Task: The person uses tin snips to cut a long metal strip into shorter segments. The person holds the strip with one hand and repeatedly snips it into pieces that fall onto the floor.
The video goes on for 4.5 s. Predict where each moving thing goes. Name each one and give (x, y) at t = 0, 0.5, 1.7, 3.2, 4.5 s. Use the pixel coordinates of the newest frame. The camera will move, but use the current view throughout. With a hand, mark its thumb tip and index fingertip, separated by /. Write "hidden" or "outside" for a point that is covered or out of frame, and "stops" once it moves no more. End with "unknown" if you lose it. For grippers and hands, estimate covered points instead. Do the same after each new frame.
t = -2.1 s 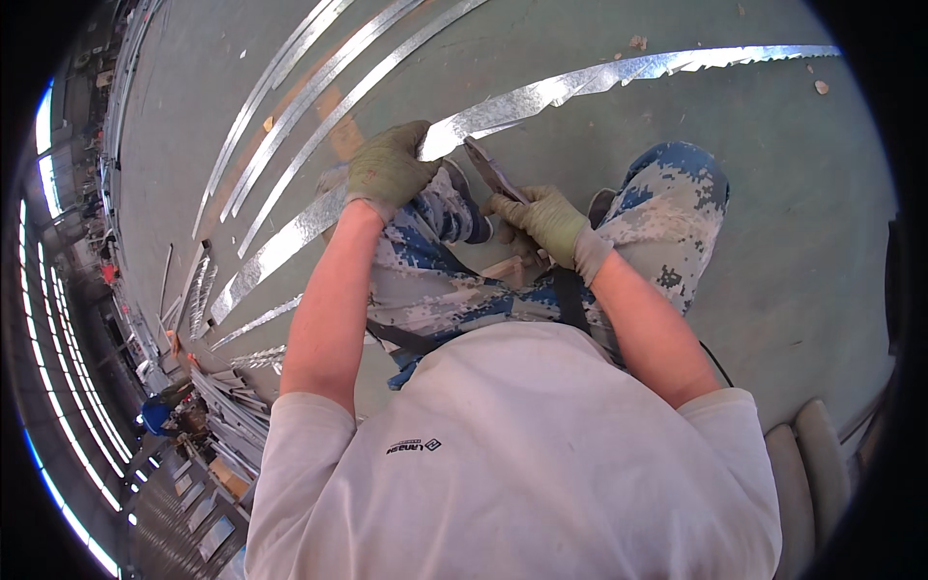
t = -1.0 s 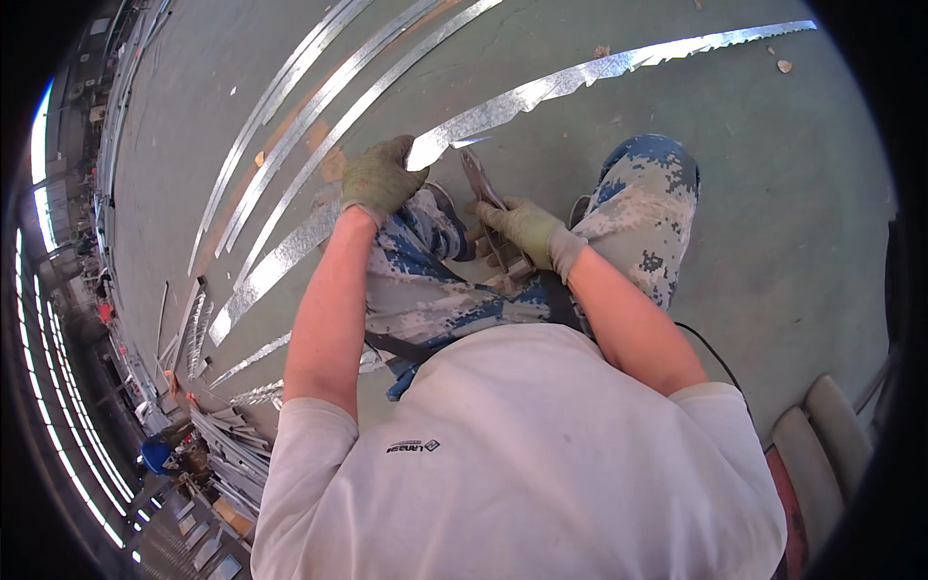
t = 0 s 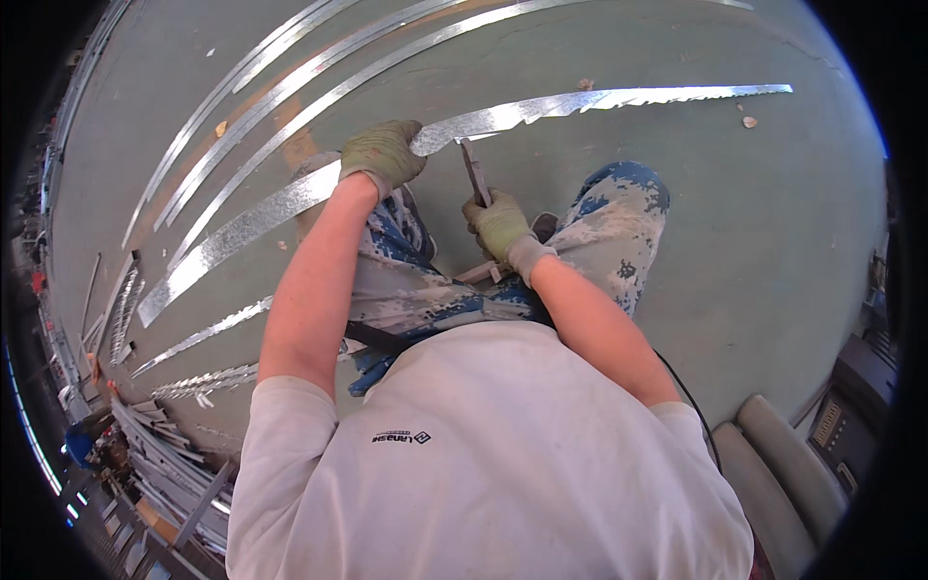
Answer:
tin snips: (480, 186) (500, 169) (518, 153) (480, 193) (481, 190)
left hand: (419, 157)/(415, 131) (423, 147)/(431, 129) (401, 163)/(382, 135) (403, 171)/(398, 142) (397, 168)/(391, 144)
right hand: (465, 206)/(469, 205) (504, 193)/(512, 182) (524, 177)/(533, 163) (475, 202)/(471, 210) (477, 201)/(463, 220)

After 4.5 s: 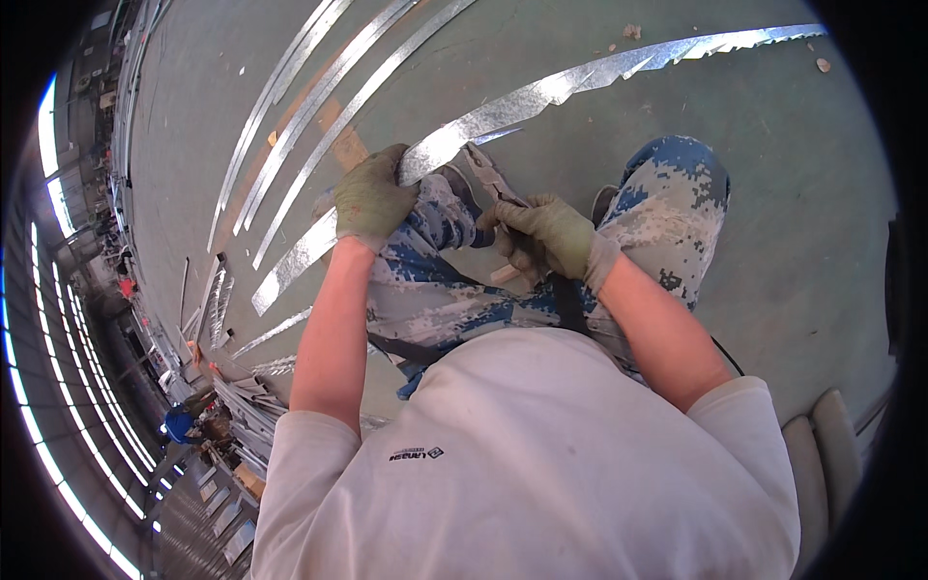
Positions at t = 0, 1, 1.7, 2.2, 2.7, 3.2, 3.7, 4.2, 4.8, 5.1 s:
long notched metal strip: (476, 123) (488, 111) (489, 114) (501, 114) (499, 113) (497, 116) (498, 117) (508, 115) (490, 118) (500, 103)
tin snips: (500, 191) (508, 183) (513, 181) (532, 163) (542, 152) (525, 178) (516, 182) (517, 184) (516, 180) (541, 158)
left hand: (415, 177)/(407, 151) (417, 167)/(412, 143) (422, 169)/(414, 153) (428, 161)/(433, 140) (438, 148)/(444, 131) (436, 155)/(438, 135) (432, 162)/(430, 142) (432, 167)/(424, 140) (401, 196)/(373, 136) (396, 181)/(378, 167)
right hand: (495, 207)/(486, 226) (493, 194)/(494, 207) (497, 206)/(501, 206) (534, 192)/(549, 176) (547, 182)/(559, 168) (513, 194)/(518, 199) (511, 185)/(502, 206) (514, 184)/(498, 210) (514, 191)/(498, 206) (538, 166)/(516, 181)

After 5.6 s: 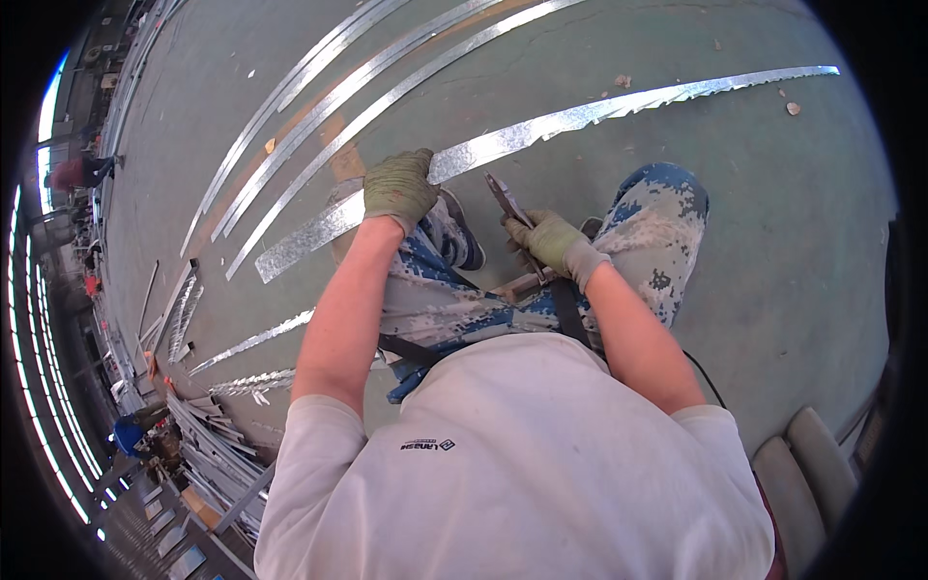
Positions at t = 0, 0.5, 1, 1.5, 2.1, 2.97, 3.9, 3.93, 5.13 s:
long notched metal strip: (528, 132) (530, 132) (532, 132) (534, 131) (531, 138) (546, 125) stops
tin snips: (515, 212) (504, 210) (501, 208) (502, 211) (496, 214) (499, 214) (510, 198) (510, 199) (542, 178)
right hand: (503, 222)/(505, 227) (494, 219)/(495, 231) (493, 218)/(496, 233) (492, 219)/(497, 234) (491, 222)/(484, 247) (485, 222)/(480, 242) (494, 213)/(494, 219) (496, 212)/(496, 218) (545, 197)/(556, 185)

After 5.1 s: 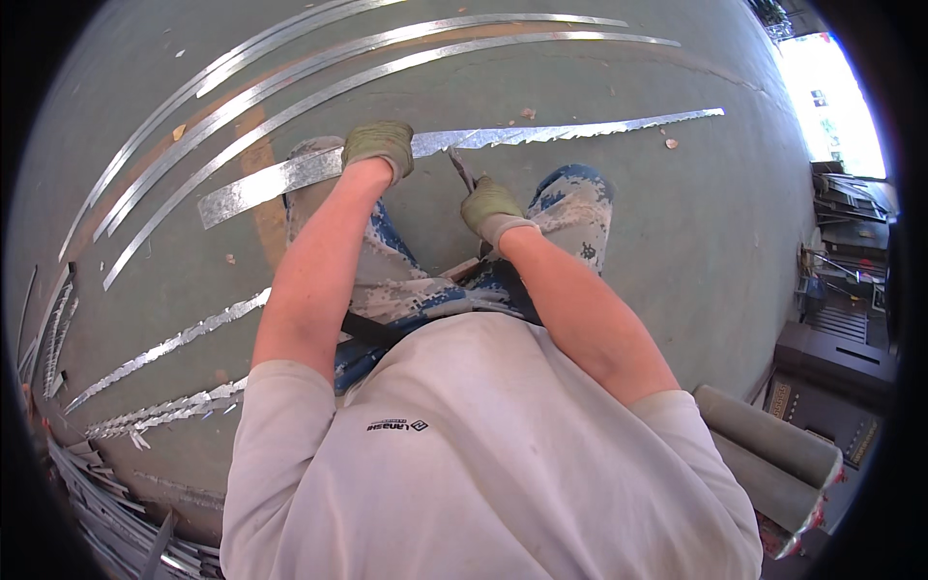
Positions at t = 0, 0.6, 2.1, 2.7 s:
tin snips: (468, 181) (453, 196) (450, 193) (466, 174)
left hand: (394, 154)/(398, 147) (396, 165)/(389, 149) (309, 198)/(288, 155) (335, 179)/(314, 135)
right hand: (472, 197)/(478, 190) (447, 208)/(447, 211) (450, 191)/(430, 208) (466, 172)/(442, 182)

